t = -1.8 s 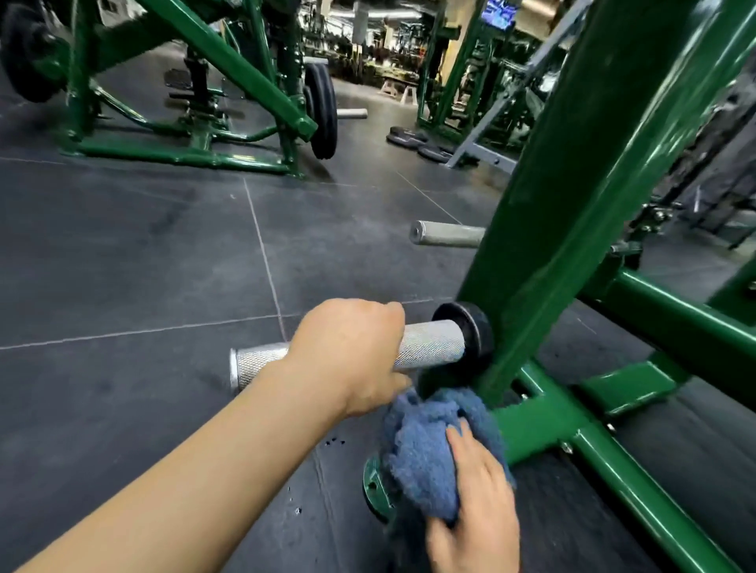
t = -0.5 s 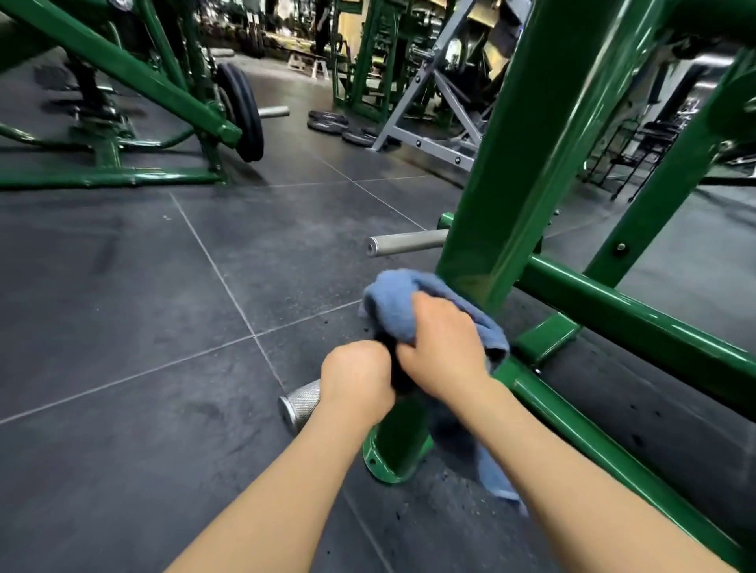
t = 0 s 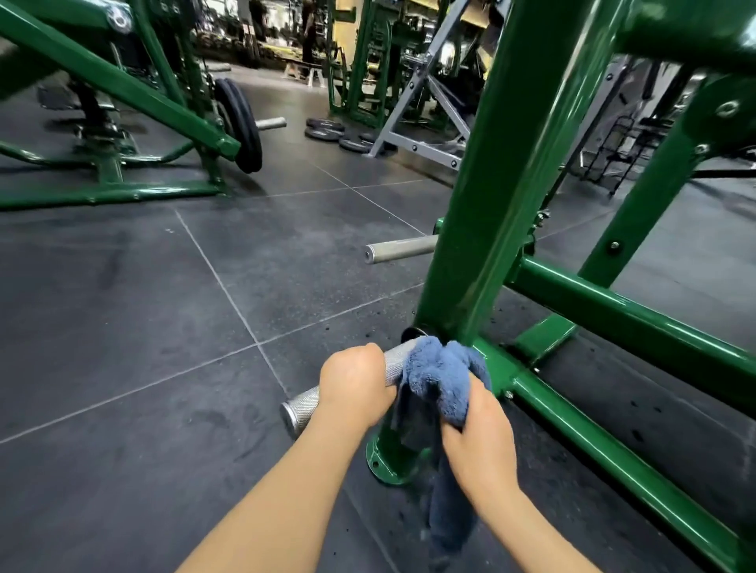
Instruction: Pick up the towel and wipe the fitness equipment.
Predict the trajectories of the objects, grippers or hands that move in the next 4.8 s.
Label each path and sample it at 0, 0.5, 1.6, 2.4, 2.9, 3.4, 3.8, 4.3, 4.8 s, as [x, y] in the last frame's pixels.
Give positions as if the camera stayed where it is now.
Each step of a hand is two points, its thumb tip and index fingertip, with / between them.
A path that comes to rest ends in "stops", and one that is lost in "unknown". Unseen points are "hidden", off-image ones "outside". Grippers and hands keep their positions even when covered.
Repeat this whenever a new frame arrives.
blue towel: [446, 396] [446, 387] [384, 398] [398, 408] [384, 384] [373, 402] [367, 392] [355, 382] [330, 394]
left hand: [395, 372]/[375, 363] [393, 373]/[375, 364] [347, 395]/[337, 393] [353, 398]/[334, 396] [350, 402]/[333, 394] [334, 405]/[318, 399] [338, 419]/[309, 413] [311, 428]/[290, 403] [287, 448]/[284, 427]
right hand: [452, 415]/[448, 373] [445, 393]/[447, 359] [366, 367]/[383, 351] [361, 347]/[379, 333] [359, 372]/[380, 358] [335, 342]/[350, 341] [330, 374]/[344, 361] [308, 393]/[327, 380] [288, 414]/[305, 397]

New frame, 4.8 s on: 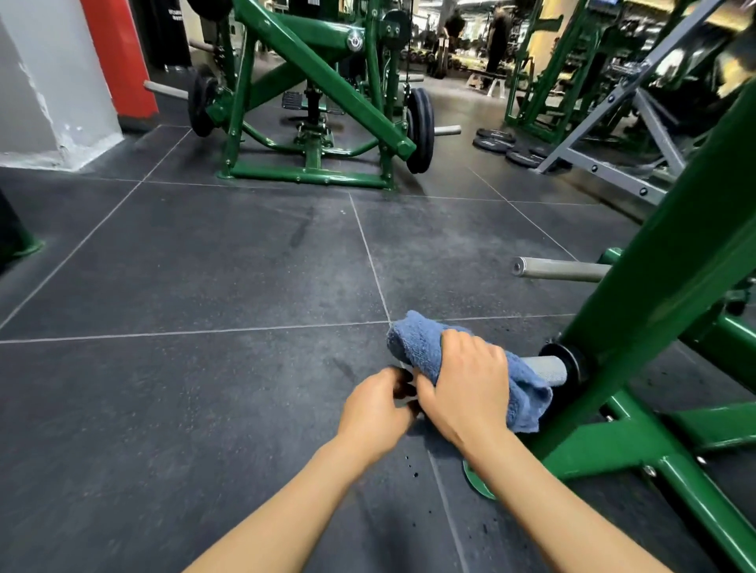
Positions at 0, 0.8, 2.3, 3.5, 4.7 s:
blue towel: [467, 369] [373, 424] [376, 349] [449, 355] [727, 258]
left hand: [413, 402]/[415, 385] [357, 324]/[351, 305] [508, 345]/[484, 334] [543, 327]/[545, 345] [653, 239]/[685, 246]
right hand: [427, 372]/[443, 363] [384, 389]/[387, 372] [509, 367]/[492, 342] [603, 398]/[588, 396] [648, 280]/outside

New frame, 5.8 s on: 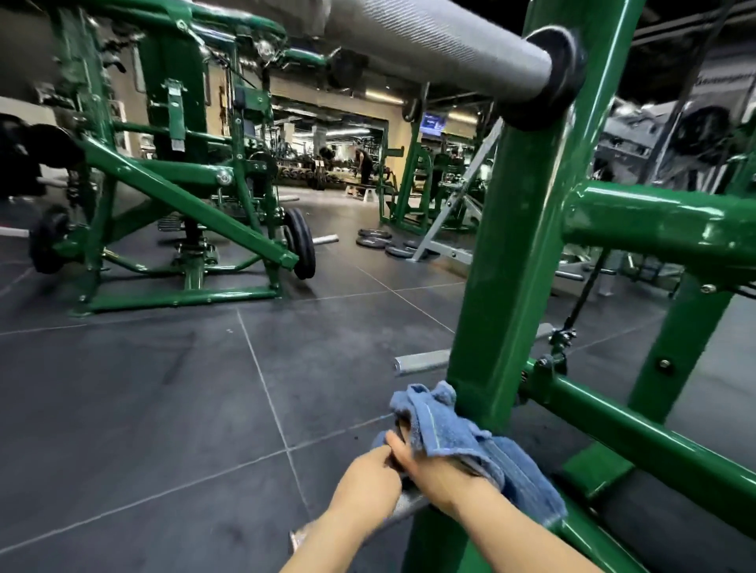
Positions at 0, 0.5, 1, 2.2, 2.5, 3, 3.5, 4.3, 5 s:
blue towel: hidden [479, 324] [452, 378] hidden hidden hidden hidden [537, 26] [488, 3]
left hand: [386, 470]/[408, 470] [382, 526]/[379, 479] [383, 508]/[376, 476] unknown

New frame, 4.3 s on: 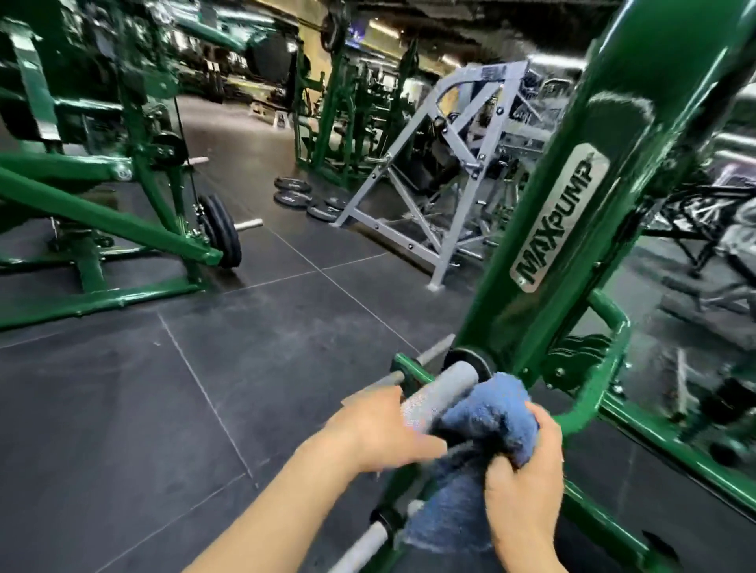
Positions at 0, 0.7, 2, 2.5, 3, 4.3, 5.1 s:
blue towel: [478, 449] [452, 378] [472, 372] [471, 371] [496, 405] [434, 423] [449, 484]
left hand: [446, 441]/[415, 413] [414, 434]/[401, 418] [444, 423]/[442, 400] [453, 417]/[443, 397] [455, 412]/[442, 394] [380, 426]/[358, 433] [377, 396]/[351, 386]
right hand: [501, 453]/[515, 401] [413, 399]/[425, 374] [476, 363]/[495, 359] [457, 357]/[501, 365] [449, 363]/[501, 364] [417, 386]/[474, 390] [435, 407]/[462, 400]

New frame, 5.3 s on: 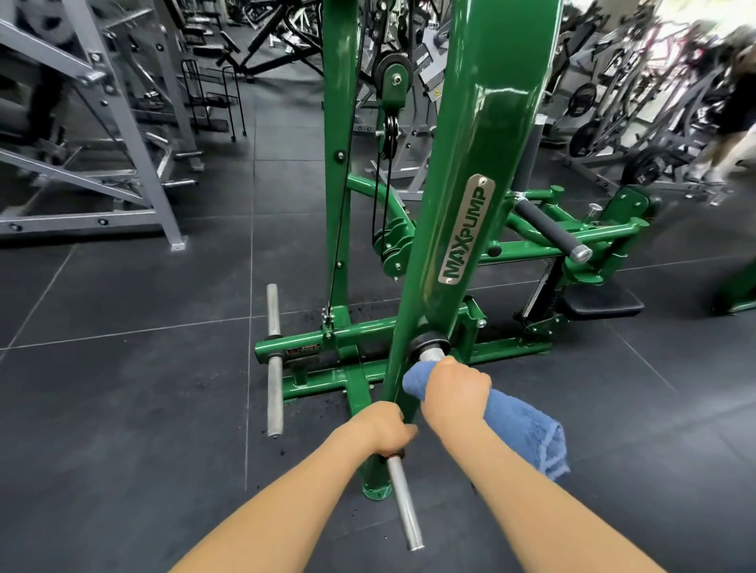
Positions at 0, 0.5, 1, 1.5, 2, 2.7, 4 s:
blue towel: [502, 416] [501, 436] [488, 469] [496, 479] [520, 485] [518, 497] [514, 439]
left hand: [411, 428]/[394, 441] [431, 450]/[427, 466] [438, 456]/[438, 406] [455, 454]/[456, 401] [443, 444]/[465, 404] [443, 444]/[465, 406] [439, 411]/[445, 408]
right hand: [442, 391]/[448, 370] [448, 419]/[463, 391] [441, 423]/[460, 417] [450, 424]/[463, 418] [452, 493]/[481, 436] [490, 483]/[500, 454] [457, 439]/[480, 395]

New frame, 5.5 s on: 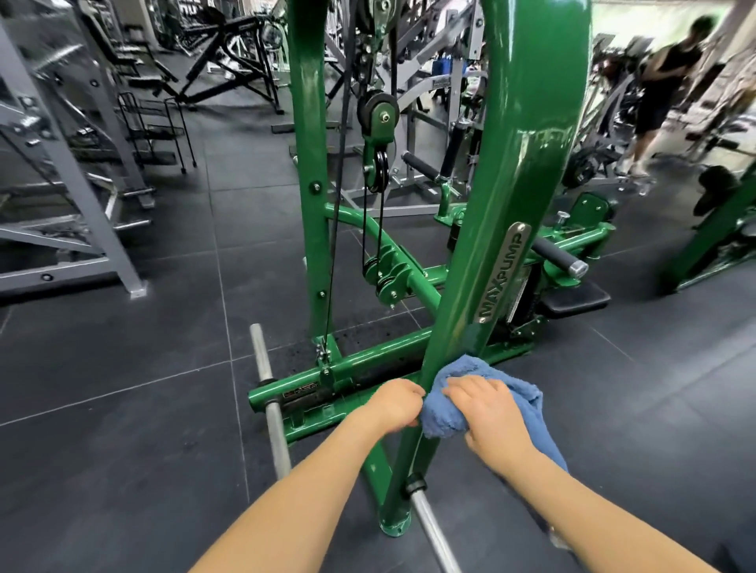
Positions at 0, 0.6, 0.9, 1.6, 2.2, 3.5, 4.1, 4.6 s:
blue towel: [496, 408] [485, 306] [482, 311] [565, 59] [498, 259] [475, 317] [491, 126] [459, 333]
left hand: [410, 403]/[429, 411] [426, 311]/[436, 315] [445, 309]/[448, 313] [450, 236]/[482, 243] [444, 244]/[464, 252] [430, 228]/[455, 242] [399, 244]/[413, 263] [390, 325]/[407, 340]
right hand: [470, 441]/[448, 401] [460, 324]/[473, 270] [484, 334]/[488, 277] outside [460, 283]/[505, 235] [456, 321]/[446, 283] [459, 136]/[498, 42] [433, 346]/[439, 319]

